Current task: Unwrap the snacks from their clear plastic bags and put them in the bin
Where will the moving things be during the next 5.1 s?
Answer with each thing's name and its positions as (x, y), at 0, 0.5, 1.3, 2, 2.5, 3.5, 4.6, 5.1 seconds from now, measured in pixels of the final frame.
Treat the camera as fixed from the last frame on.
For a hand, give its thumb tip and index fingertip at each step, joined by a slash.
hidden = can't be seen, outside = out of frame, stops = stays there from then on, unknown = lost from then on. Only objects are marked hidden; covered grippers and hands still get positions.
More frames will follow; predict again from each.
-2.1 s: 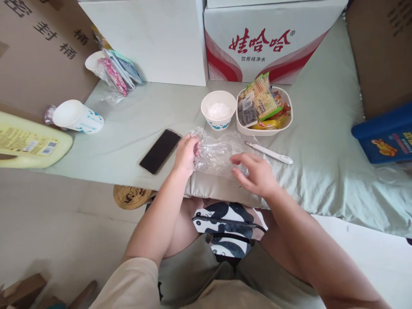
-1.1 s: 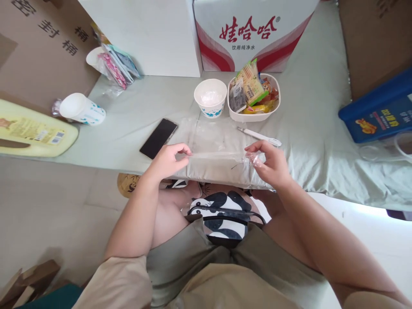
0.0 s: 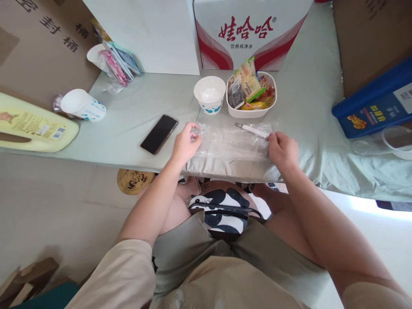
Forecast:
clear plastic bag: (232, 142) (237, 145) (243, 169) (240, 145) (235, 158) (230, 141) (238, 133) (229, 124)
left hand: (200, 137)/(198, 130) (208, 137)/(209, 122) (221, 144)/(232, 138) (238, 141)/(240, 141) (220, 137)/(221, 138) (225, 138)/(222, 127) (220, 134)/(220, 126) (232, 133)/(232, 124)
right hand: (270, 134)/(265, 143) (265, 148)/(267, 129) (242, 157)/(239, 143) (244, 136)/(245, 132) (249, 144)/(250, 148) (241, 140)/(242, 137) (248, 136)/(256, 127) (225, 134)/(232, 137)

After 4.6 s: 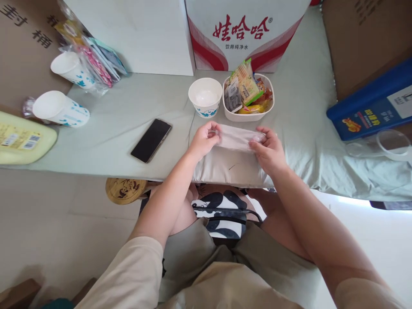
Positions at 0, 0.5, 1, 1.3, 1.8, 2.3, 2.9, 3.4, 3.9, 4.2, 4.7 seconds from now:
clear plastic bag: (238, 138) (228, 129) (227, 134) (201, 122) hidden hidden hidden hidden hidden hidden hidden
left hand: (219, 139)/(219, 131) (233, 139)/(231, 129) (229, 139)/(226, 133) (204, 124)/(196, 128) (204, 101)/(208, 99) (212, 95)/(209, 104) (202, 159)/(199, 166) stops
right hand: (249, 141)/(257, 132) (225, 140)/(232, 143) (228, 140)/(235, 136) (229, 142)/(229, 142) (223, 151)/(218, 150) (230, 152)/(222, 152) (210, 269)/(208, 271) (213, 290)/(211, 278) (212, 279)/(210, 277) (211, 287)/(207, 283) (214, 283)/(214, 281)

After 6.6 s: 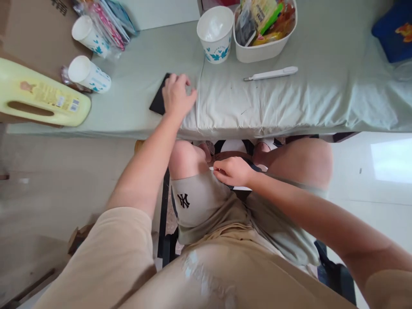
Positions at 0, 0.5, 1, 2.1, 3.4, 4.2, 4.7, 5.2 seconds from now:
black smartphone: (161, 96) (167, 96) (160, 80) (156, 84) stops
pink snack packet: (108, 26) (108, 26) (108, 26) (108, 26) (125, 29) (235, 84) (232, 79) (229, 93)
clear plastic bag: (108, 39) (108, 39) (108, 39) (108, 39) (123, 36) (240, 97) (233, 75) (229, 88)
left hand: (195, 93)/(191, 92) (173, 99)/(171, 88) (180, 77)/(177, 65) (204, 94)/(203, 96) (164, 76)/(171, 81) (228, 64)/(228, 55) (219, 75)/(227, 72) (222, 92)/(228, 88)
right hand: (214, 173)/(216, 175) (202, 174)/(199, 173) (212, 174)/(210, 172) (123, 67)/(118, 74) (107, 27)/(109, 21) (244, 71)/(244, 65) (244, 78)/(241, 84) (234, 77)/(233, 82)

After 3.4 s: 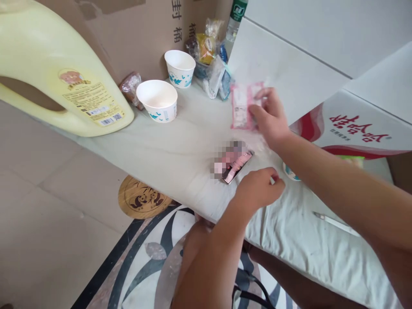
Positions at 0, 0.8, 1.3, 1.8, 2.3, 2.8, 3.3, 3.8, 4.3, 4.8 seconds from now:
pink snack packet: (246, 106) (332, 225) (325, 213) (319, 225) (315, 218) (323, 229) (333, 212) (332, 204) (316, 186) (313, 188)
clear plastic bag: (250, 116) (347, 254) (332, 216) (326, 226) (318, 215) (326, 233) (338, 215) (337, 206) (320, 188) (318, 192)
white utility knife: (338, 224) (338, 224) (338, 224) (338, 224) (338, 224) (338, 224) (338, 224) (338, 224) (334, 217) (343, 220)
left hand: (280, 183)/(279, 186) (349, 217)/(338, 199) (307, 196)/(313, 195) (311, 219)/(318, 219) (319, 226)/(323, 205) (334, 238)/(328, 205) (354, 224)/(323, 193) (350, 213)/(318, 183) (337, 202)/(303, 172) (324, 206)/(311, 177)
right hand: (247, 104)/(250, 101) (363, 235)/(344, 213) (367, 246)/(357, 245) (347, 230)/(336, 226) (327, 218)/(322, 218) (340, 238)/(331, 210) (351, 225)/(343, 208) (355, 227)/(335, 208) (347, 230)/(341, 215) (354, 234)/(339, 234)

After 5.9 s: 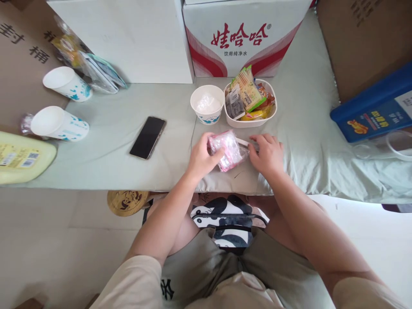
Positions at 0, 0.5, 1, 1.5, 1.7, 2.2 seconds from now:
clear plastic bag: (229, 151) (210, 149) (220, 156) (220, 166) (222, 170) (224, 158)
left hand: (224, 149)/(214, 135) (198, 139)/(197, 133) (206, 148)/(207, 147) (205, 178)/(203, 173) (205, 167)/(203, 164) (217, 140)/(214, 147)
right hand: (250, 144)/(249, 140) (246, 151)/(241, 151) (249, 155)/(247, 149) (251, 181)/(245, 179) (251, 168)/(246, 165) (236, 164)/(230, 146)

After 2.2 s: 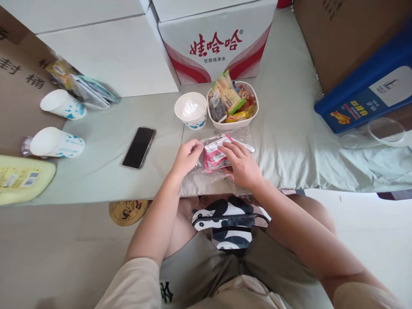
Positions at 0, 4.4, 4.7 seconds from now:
pink snack packet: (217, 153) (236, 84) (237, 86)
clear plastic bag: (212, 161) (213, 171) (212, 172)
left hand: (204, 145)/(202, 152) (202, 172)/(219, 154) (203, 171)/(218, 155)
right hand: (225, 166)/(217, 149) (226, 81)/(237, 77) unknown

